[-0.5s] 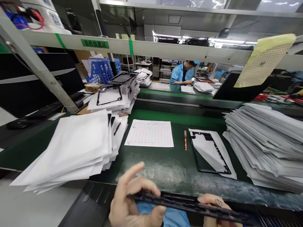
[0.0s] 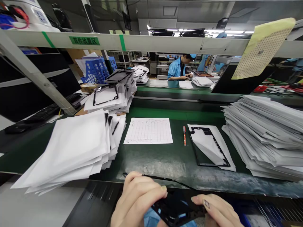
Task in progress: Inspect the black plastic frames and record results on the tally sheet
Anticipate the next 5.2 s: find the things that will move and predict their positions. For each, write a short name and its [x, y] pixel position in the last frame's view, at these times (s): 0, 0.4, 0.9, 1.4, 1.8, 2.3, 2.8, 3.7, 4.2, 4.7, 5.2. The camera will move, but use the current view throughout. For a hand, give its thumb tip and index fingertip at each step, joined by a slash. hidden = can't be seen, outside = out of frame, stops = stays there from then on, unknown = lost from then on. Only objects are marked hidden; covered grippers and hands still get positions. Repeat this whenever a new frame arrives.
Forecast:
black plastic frame: [173, 199] [176, 200] [159, 183] [175, 178] [184, 181] [182, 187] [174, 179] [185, 184] [186, 180] [184, 171] [189, 179]
left hand: [167, 199]/[166, 193] [169, 205]/[166, 192] [130, 188]/[127, 180] [126, 154]/[122, 151] [167, 184]/[174, 175] [181, 208]/[184, 194] [141, 162]/[146, 175] [183, 216]/[169, 205] [122, 183]/[134, 188] [164, 170]/[172, 160] [152, 174]/[159, 173]

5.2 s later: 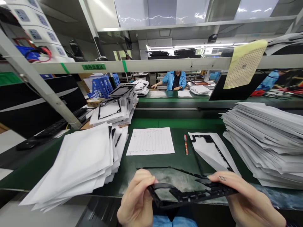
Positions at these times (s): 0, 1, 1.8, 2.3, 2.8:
black plastic frame: [185, 187] [173, 202] [160, 186] [173, 169] [189, 166]
left hand: [151, 184]/[157, 182] [126, 186]/[135, 185] [147, 155]/[145, 157] [156, 169]/[161, 160] [142, 167]/[152, 158]
right hand: [222, 181]/[222, 177] [199, 196]/[191, 191] unknown

